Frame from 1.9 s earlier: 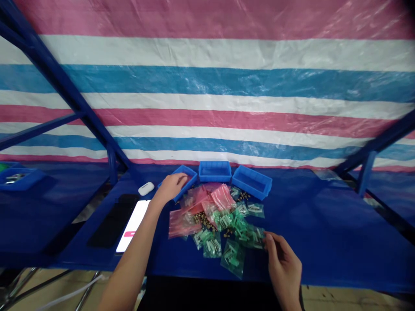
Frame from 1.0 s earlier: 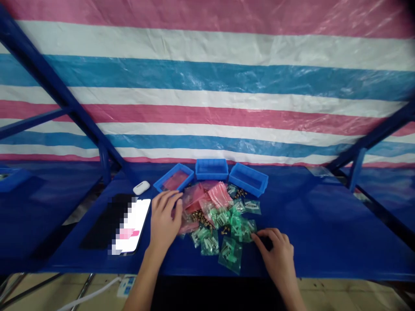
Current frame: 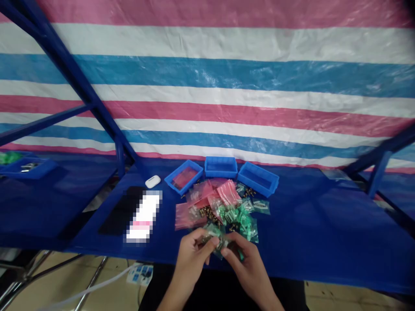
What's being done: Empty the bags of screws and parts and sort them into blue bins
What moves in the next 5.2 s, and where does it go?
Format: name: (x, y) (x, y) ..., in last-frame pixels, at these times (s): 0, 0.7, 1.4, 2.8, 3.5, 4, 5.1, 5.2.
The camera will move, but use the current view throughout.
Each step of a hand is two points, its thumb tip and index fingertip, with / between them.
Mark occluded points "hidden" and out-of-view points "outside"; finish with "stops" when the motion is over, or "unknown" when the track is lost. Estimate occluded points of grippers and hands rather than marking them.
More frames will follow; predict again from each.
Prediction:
small green bag of metal parts: (216, 238) (225, 241) (254, 177) stops
small green bag of metal parts: (261, 206) (261, 206) (261, 206) (227, 244) (226, 243) (226, 254) (222, 253) (223, 248)
left hand: (218, 238)/(215, 245) (220, 243)/(221, 241) (187, 234)/(189, 226) (226, 248)/(224, 245) (226, 248)/(225, 258) (227, 258)/(227, 264) (220, 245)/(219, 257) (221, 248)/(221, 253)
right hand: (223, 249)/(223, 243) (234, 244)/(231, 236) (275, 182)/(276, 179) (230, 251)/(229, 249) (230, 245)/(232, 254) (230, 256)/(228, 254) (228, 250)/(230, 261) (228, 249)/(229, 258)

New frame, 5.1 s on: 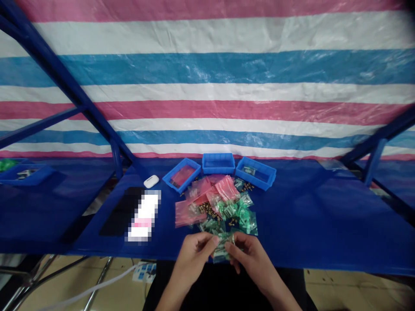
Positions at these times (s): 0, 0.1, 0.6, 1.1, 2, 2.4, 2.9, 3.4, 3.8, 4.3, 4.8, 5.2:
small green bag of metal parts: (222, 246) (222, 242) (222, 243) (234, 215) (256, 173) (256, 173) (256, 173) (256, 173) (256, 173) (256, 173) (256, 173) hidden
green bag of wall plugs: (248, 222) (248, 222) (248, 222) (249, 221) (249, 220) (255, 218) (218, 232) (216, 235) (222, 239) (227, 250) (224, 235) (258, 175)
left hand: (219, 239)/(219, 250) (220, 242)/(220, 246) (218, 245)/(222, 243) (213, 233)/(215, 226) (210, 230)/(213, 226) (214, 232)/(218, 228) (223, 233)/(222, 236) (227, 243)/(224, 239) (222, 241)/(224, 245) (218, 248)/(222, 250) (220, 244)/(219, 252) (211, 234)/(215, 233)
right hand: (227, 243)/(229, 254) (227, 242)/(229, 251) (232, 247)/(227, 240) (245, 217)/(248, 201) (250, 224)/(259, 215) (260, 221)/(264, 218) (227, 242)/(224, 240) (226, 248)/(226, 250) (229, 242)/(228, 245) (233, 245)/(229, 248) (229, 246)/(229, 251) (262, 186)/(257, 186)

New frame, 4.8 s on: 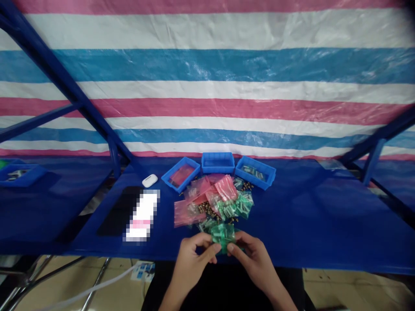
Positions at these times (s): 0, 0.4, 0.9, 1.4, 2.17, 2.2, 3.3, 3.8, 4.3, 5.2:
green bag of wall plugs: (223, 236) (257, 174) (261, 169) (258, 172) (255, 173) (255, 173) (255, 173) (255, 173) (255, 173) hidden
green bag of wall plugs: (244, 204) (244, 204) (244, 204) (244, 204) (245, 203) (245, 203) (225, 237) (221, 237) (226, 249) (262, 174)
left hand: (220, 244)/(218, 252) (210, 234)/(215, 233) (206, 228)/(211, 232) (206, 232)/(212, 237) (210, 233)/(216, 237) (210, 233)/(216, 237) (224, 240)/(225, 242) (223, 239)/(225, 242) (223, 250)/(224, 238) (213, 235)/(218, 236)
right hand: (228, 247)/(229, 252) (262, 186)/(257, 186) (262, 193)/(260, 190) (267, 166)/(267, 166) (243, 210)/(247, 198) (243, 210)/(247, 198) (230, 240)/(227, 248) (229, 242)/(231, 253) (236, 246)/(231, 249) (261, 186)/(256, 186)

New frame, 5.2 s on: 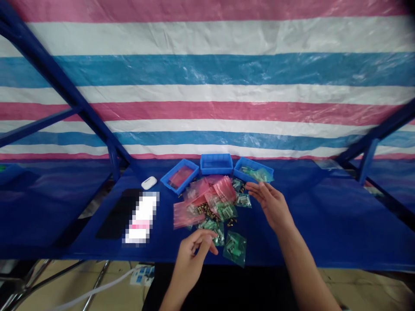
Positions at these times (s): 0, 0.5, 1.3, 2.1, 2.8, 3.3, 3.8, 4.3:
small green bag of metal parts: (243, 200) (244, 201) (228, 233) (226, 266) (242, 202) (253, 173) stops
green bag of wall plugs: (235, 248) (235, 248) (235, 248) (235, 248) (235, 248) (235, 248) (240, 241) (222, 236)
left hand: (212, 236)/(217, 238) (213, 236)/(219, 237) (226, 237)/(226, 236) (221, 251)/(227, 260) (222, 246)/(223, 233) (214, 240)/(218, 240) (213, 241)/(218, 242) (222, 246)/(217, 258)
right hand: (259, 186)/(254, 186) (246, 206)/(248, 195) (236, 229)/(233, 236) (238, 250)/(229, 252) (243, 206)/(245, 218) (251, 202)/(249, 203) (242, 247)/(243, 239) (226, 247)/(226, 228)

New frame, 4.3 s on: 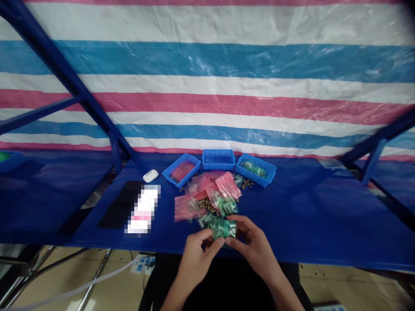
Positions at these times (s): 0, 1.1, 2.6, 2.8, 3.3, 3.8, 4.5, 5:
green bag of wall plugs: (224, 229) (221, 229) (255, 169) stops
tiny metal part: hidden hidden (234, 191) (224, 163) hidden hidden hidden hidden
pink plastic bag of parts: (228, 186) (228, 186) (228, 186) (228, 186) (228, 186) (228, 183) (224, 238) (226, 231)
left hand: (222, 239)/(217, 250) (219, 243)/(219, 251) (217, 233)/(222, 243) (216, 235)/(220, 245) (212, 230)/(215, 238) (212, 236)/(217, 241) (214, 228)/(216, 221) (215, 231)/(215, 218)
right hand: (226, 240)/(227, 221) (228, 238)/(227, 246) (237, 191)/(236, 190) (226, 168)/(225, 164) (238, 190)/(239, 184) (233, 183)/(238, 180) (228, 240)/(227, 246) (236, 243)/(230, 231)

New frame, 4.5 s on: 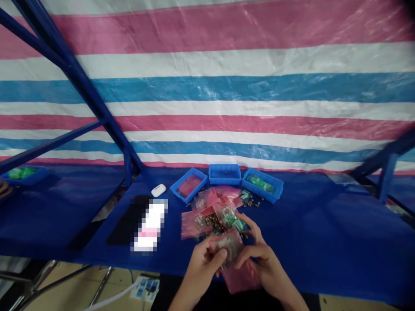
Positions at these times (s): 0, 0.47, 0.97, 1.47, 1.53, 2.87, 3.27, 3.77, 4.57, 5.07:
pink plastic bag of parts: (234, 259) (235, 251) (229, 276) (226, 246) (226, 246) (191, 183) stops
pink plastic bag of parts: (195, 225) (195, 225) (195, 225) (195, 225) (195, 225) (195, 225) (195, 225) (197, 224) (199, 250) outside
left hand: (223, 247)/(224, 240) (223, 250)/(224, 236) (231, 273)/(228, 277) (225, 258)/(224, 252) (222, 253)/(222, 250) (185, 181)/(187, 183) (190, 193)/(191, 193) (189, 223)/(184, 210) (191, 246)/(184, 227) outside/(202, 301)
right hand: (238, 261)/(237, 268) (246, 265)/(239, 252) (234, 271)/(234, 264) (232, 261)/(234, 264) (234, 258)/(234, 260) (251, 242)/(247, 246) (250, 246)/(246, 249) (252, 249)/(247, 247) (255, 256)/(249, 255) outside

